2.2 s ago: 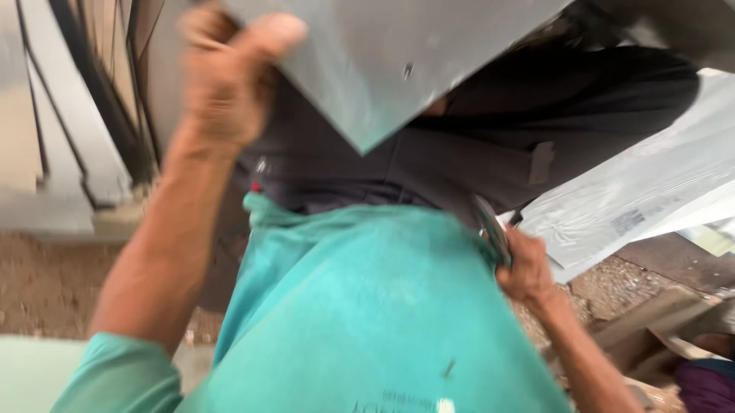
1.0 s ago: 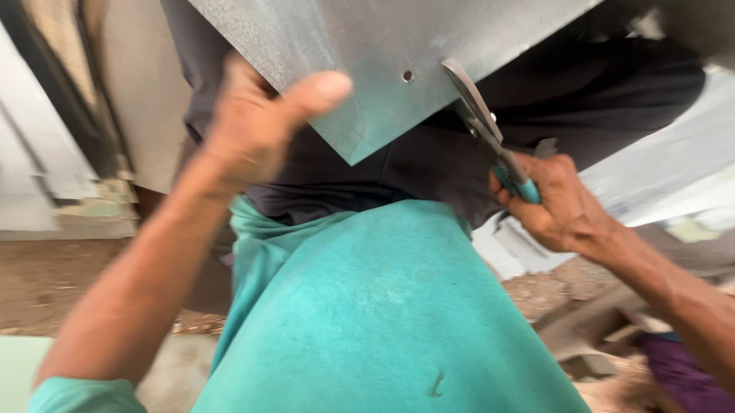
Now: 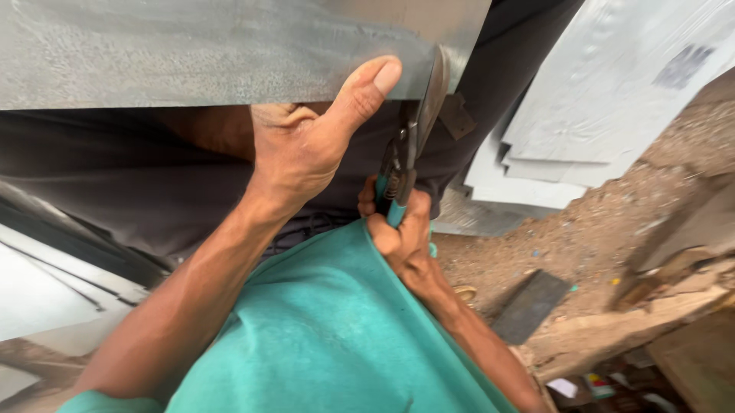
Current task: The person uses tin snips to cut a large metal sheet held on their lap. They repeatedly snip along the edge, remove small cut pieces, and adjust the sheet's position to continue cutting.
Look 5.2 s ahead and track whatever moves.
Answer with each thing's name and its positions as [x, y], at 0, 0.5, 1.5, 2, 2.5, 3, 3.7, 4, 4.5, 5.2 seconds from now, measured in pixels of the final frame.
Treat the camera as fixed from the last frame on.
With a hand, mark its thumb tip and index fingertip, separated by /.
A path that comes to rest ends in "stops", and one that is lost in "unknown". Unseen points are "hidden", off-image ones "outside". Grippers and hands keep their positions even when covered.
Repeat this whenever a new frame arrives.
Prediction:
tin snips with teal handles: [413, 143] [425, 141] [476, 107] [472, 94] [419, 172] [343, 138] [363, 130] [440, 159] [430, 153] [427, 133]
large metal sheet: [241, 46] [245, 20] outside outside [105, 102] [141, 57] [140, 62] [190, 47] [144, 79] [172, 9]
wide metal offcut strip: hidden hidden hidden hidden [163, 139] [177, 133] [180, 132] [255, 90] [243, 84] hidden
short metal offcut: hidden hidden hidden hidden hidden [149, 166] [127, 184] hidden hidden hidden
left hand: [387, 81]/[386, 70] [390, 85]/[390, 78] outside [513, 15]/outside [44, 158]/[49, 148] [183, 187]/[111, 128] [156, 205]/[94, 165] [281, 168]/[229, 115] [228, 111]/[204, 64] [396, 47]/[405, 23]
right hand: [380, 217]/[365, 191] [389, 179]/[380, 165] [408, 186]/[394, 150] [403, 177]/[388, 160] [452, 240]/[426, 207] [407, 220]/[372, 172] [409, 182]/[412, 174] [444, 211]/[455, 209] [432, 207]/[439, 207] [404, 219]/[390, 185]

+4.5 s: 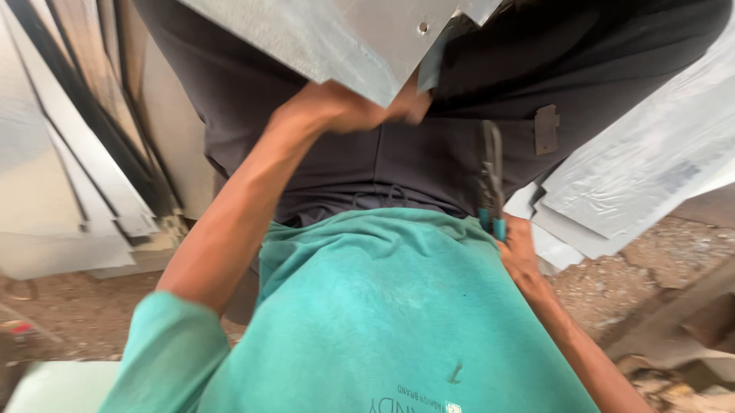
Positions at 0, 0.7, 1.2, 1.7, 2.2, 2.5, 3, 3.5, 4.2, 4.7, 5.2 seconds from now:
tin snips with teal handles: [490, 184] [522, 156] [523, 168] [537, 137] [549, 126] [536, 127] [576, 116] [585, 171] [500, 101] [455, 66] [468, 60]
large metal sheet: [345, 34] outside outside [397, 1] outside outside outside outside [260, 1] [280, 14] [268, 26]
left hand: [409, 78]/[409, 39] [559, 74]/[559, 65] outside [491, 36]/[500, 37] [503, 38]/[502, 31] [555, 40]/[584, 22] [622, 4]/[619, 15] unknown
right hand: [479, 228]/[483, 231] [485, 216]/[476, 188] [485, 229]/[475, 219] [528, 218]/[511, 192] [566, 193]/[553, 193] [471, 194]/[467, 155] [525, 161]/[537, 146] [521, 204]/[513, 192] [512, 179]/[494, 169] [517, 153]/[489, 124] [541, 124]/[527, 123]

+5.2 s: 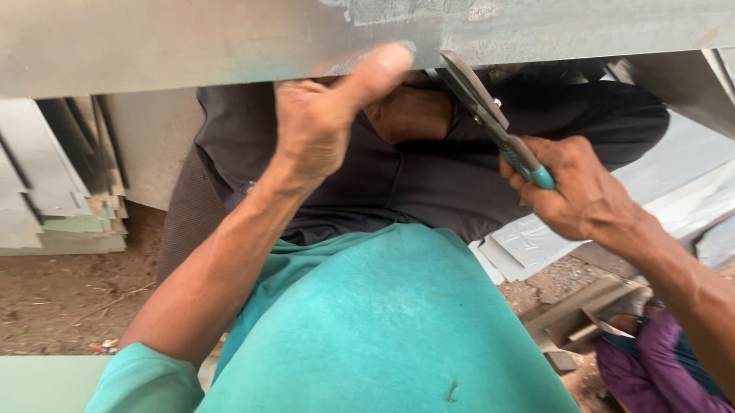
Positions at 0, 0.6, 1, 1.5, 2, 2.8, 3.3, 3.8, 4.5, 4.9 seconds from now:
tin snips with teal handles: [494, 120] [478, 164] [542, 141] [451, 216] [457, 226] [457, 226] [457, 226] [457, 226] [451, 256] [493, 229]
large metal sheet: [322, 34] [313, 22] outside outside outside [494, 77] [507, 49] [509, 110] [540, 89] [547, 91]
small notched metal marking gauge: [535, 194] [535, 194] [535, 194] [535, 194] [527, 177] hidden hidden hidden [516, 186] [516, 186]
left hand: [388, 71]/[391, 52] [488, 115]/[502, 100] [503, 77]/[507, 81] [490, 70]/[554, 37] [79, 7]/[72, 1] [540, 138]/[529, 143] [542, 144]/[523, 155] [547, 134]/[519, 153] [615, 187]/[602, 180] [585, 193]/[582, 181]
right hand: [529, 186]/[516, 180] [427, 235]/[423, 221] [524, 200]/[533, 191] [464, 261]/[473, 251] [516, 176]/[536, 176] [586, 201]/[578, 202] [567, 213]/[553, 229] [578, 191]/[576, 202] [447, 268]/[453, 256] [469, 285]/[459, 254]

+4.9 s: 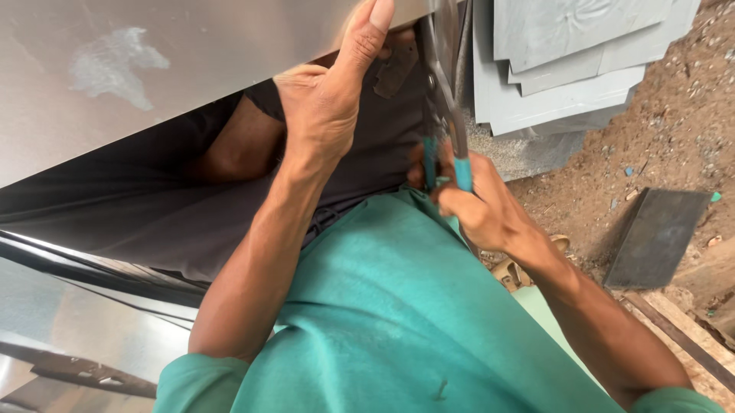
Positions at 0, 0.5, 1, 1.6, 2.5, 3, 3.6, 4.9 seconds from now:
tin snips with teal handles: [442, 103] [437, 98] [332, 146] [275, 169] [218, 187] [338, 158] [282, 152] [379, 120]
large metal sheet: [161, 63] [170, 71] [141, 131] [112, 139] [89, 151] [93, 138] outside [114, 103]
left hand: [380, 8]/outside [376, 5]/outside [111, 211]/[119, 209] [153, 228]/[168, 222] [176, 238]/[189, 235] [126, 192]/[67, 201] [64, 260]/[84, 250] [267, 73]/[275, 60]
right hand: [447, 201]/[422, 173] [437, 183]/[425, 173] [406, 192]/[375, 162] [342, 205]/[337, 187] [294, 205]/[301, 197] [403, 174]/[384, 156] [372, 148]/[342, 130] [400, 208]/[379, 164]

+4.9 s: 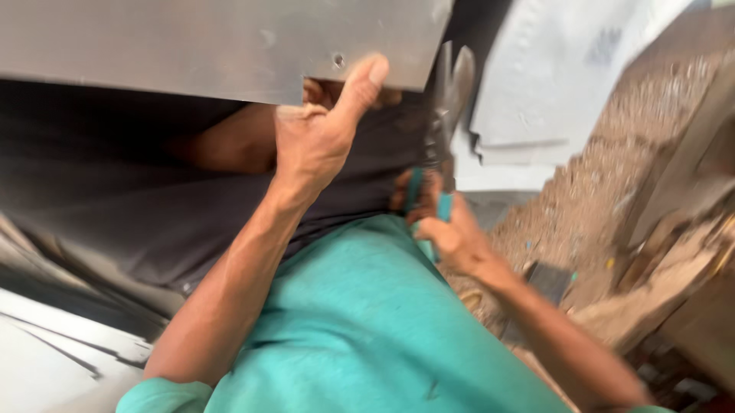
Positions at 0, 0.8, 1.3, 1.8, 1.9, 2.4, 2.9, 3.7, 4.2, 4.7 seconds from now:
tin snips with teal handles: [440, 143] [408, 138] [418, 125] [324, 140] [331, 134] [393, 169] [374, 178] stops
large metal sheet: [230, 44] [290, 43] [224, 56] [145, 150] [139, 154] outside outside hidden hidden hidden
thin metal offcut strip: hidden hidden hidden [266, 104] [259, 110] [275, 86] [283, 164] stops
left hand: [369, 73]/[372, 65] [401, 86]/[396, 69] [354, 91]/[354, 81] [198, 162]/[201, 169] [190, 163]/[195, 168] [258, 96]/[261, 92] outside unknown
right hand: [419, 227]/[398, 186] [388, 200]/[374, 184] [394, 179]/[387, 178] [382, 186]/[367, 175] [393, 174]/[381, 168] [417, 182]/[418, 149] [220, 122]/[241, 129] outside [274, 144]/[256, 133] outside

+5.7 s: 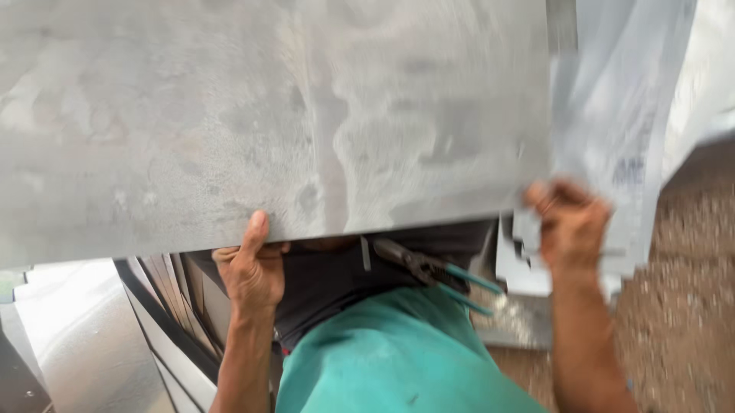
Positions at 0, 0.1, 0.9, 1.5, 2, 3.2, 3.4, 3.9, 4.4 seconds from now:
tin snips with teal handles: [431, 273] [431, 273] [431, 273] [431, 273] [431, 273] [393, 210] [384, 213] [415, 212] [429, 234]
large metal sheet: [281, 120] [330, 139] [363, 139] [373, 131] [366, 132] [194, 293] [188, 296] [234, 214] [336, 150]
small notched metal marking gauge: [451, 212] [451, 212] [520, 164] [537, 167] [539, 159] [454, 192] stops
left hand: [253, 210]/[246, 203] [256, 209]/[250, 199] [405, 173]/[447, 140] [408, 170]/[451, 141] [410, 164]/[451, 134] [307, 265]/[298, 246] [312, 267]/[305, 245] [304, 231]/[310, 226] [389, 179]/[391, 172]
right hand: [535, 187]/[540, 180] [572, 169]/[545, 180] [509, 168]/[513, 162] [549, 188]/[540, 176] [521, 150]/[530, 138] [453, 249]/[423, 234] [444, 246]/[416, 234] [444, 267]/[422, 247] [426, 296]/[409, 261]

